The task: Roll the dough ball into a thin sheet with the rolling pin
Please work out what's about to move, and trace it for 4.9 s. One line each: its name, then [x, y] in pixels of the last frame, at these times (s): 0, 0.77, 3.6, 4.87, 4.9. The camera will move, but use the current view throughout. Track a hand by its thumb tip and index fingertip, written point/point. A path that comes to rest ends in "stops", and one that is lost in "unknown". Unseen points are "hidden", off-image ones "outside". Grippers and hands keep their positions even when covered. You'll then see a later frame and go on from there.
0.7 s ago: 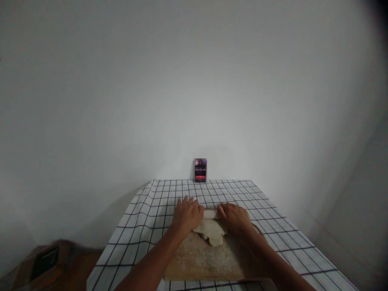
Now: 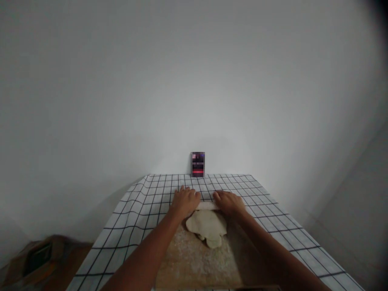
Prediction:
light wooden rolling pin: [207, 205] [209, 212] [213, 229] [214, 232] [215, 232]
left hand: [196, 197]/[197, 198] [198, 205]/[197, 202] [203, 220]/[202, 215] [205, 214]/[199, 204] [206, 215]/[199, 204]
right hand: [216, 194]/[217, 201] [222, 209]/[221, 213] [221, 206]/[230, 220] [227, 223]/[220, 216] [228, 224]/[221, 217]

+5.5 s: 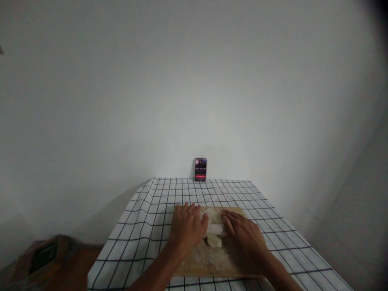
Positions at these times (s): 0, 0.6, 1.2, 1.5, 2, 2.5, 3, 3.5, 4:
light wooden rolling pin: [214, 230] [215, 231] [214, 231] [215, 229] [214, 228] [213, 221] [215, 227] [213, 224] [216, 238]
left hand: [206, 213]/[201, 208] [206, 218]/[201, 206] [206, 220]/[201, 208] [208, 219]/[201, 207] [205, 218]/[201, 208] [205, 209]/[201, 207] [209, 216]/[205, 211] [204, 207]/[200, 209] [206, 226]/[203, 214]
right hand: [225, 217]/[221, 218] [225, 220]/[222, 219] [224, 216]/[220, 216] [223, 214]/[218, 211] [220, 211]/[219, 214] unknown

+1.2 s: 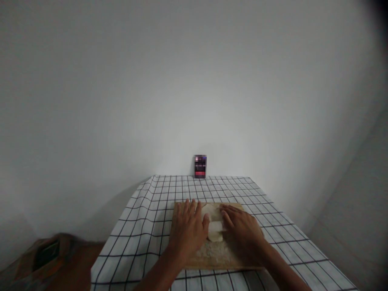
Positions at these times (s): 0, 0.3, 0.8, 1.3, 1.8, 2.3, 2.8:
light wooden rolling pin: [215, 226] [215, 225] [215, 223] [213, 217] [215, 222] [213, 220] [216, 233]
left hand: [206, 216]/[201, 204] [208, 215]/[201, 203] [206, 214]/[201, 205] [205, 205]/[201, 204] [209, 212]/[205, 207] [204, 203]/[200, 205] [206, 222]/[203, 210]

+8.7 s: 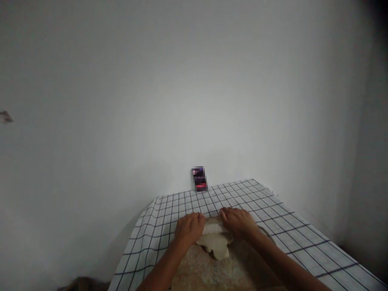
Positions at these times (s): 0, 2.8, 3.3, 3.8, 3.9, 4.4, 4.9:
light wooden rolling pin: [212, 229] [212, 223] [211, 223] [213, 231] [213, 231] [217, 244] [220, 256]
left hand: [200, 219]/[201, 220] [199, 215]/[200, 216] [200, 218]/[201, 216] [202, 223]/[203, 225] [203, 224]/[203, 226] [206, 247]/[207, 233] [205, 273]/[216, 251]
right hand: [223, 215]/[222, 216] [221, 211]/[221, 214] [219, 210]/[220, 214] [224, 224]/[224, 226] [223, 223]/[225, 227] [228, 242]/[226, 232] [228, 233]/[230, 233]

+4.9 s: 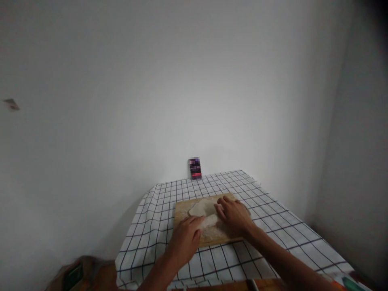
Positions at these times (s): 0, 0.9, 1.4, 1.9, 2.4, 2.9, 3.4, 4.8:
light wooden rolling pin: [209, 221] [212, 214] [209, 209] [205, 207] [209, 209] [212, 216] [210, 208] [211, 213]
left hand: [198, 230]/[206, 217] [205, 210]/[202, 201] [201, 201]/[200, 201] [193, 196]/[193, 197] [200, 202]/[198, 198] [208, 218]/[206, 206] [201, 199]/[200, 195] [201, 203]/[199, 199]
right hand: [216, 206]/[218, 207] [216, 201]/[213, 199] [210, 192]/[212, 197] [207, 191]/[210, 194] [215, 195]/[214, 197] [222, 207]/[218, 206] [214, 192]/[216, 198] [212, 197]/[213, 200]

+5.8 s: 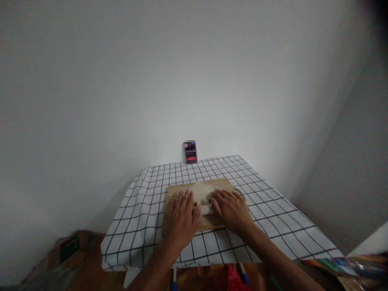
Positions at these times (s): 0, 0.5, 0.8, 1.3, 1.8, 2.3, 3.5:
light wooden rolling pin: [206, 209] [203, 213] [205, 217] [205, 216] [198, 192] [199, 191] [201, 194]
left hand: [198, 208]/[193, 194] [202, 218]/[193, 198] [201, 225]/[195, 206] [194, 215]/[194, 214] [187, 193]/[187, 190] [188, 187]/[187, 184] [191, 190]/[189, 185]
right hand: [213, 199]/[212, 199] [215, 208]/[218, 205] [215, 215]/[219, 208] [214, 218]/[221, 214] [204, 178]/[206, 181] [209, 180]/[208, 184] [211, 182]/[210, 186]

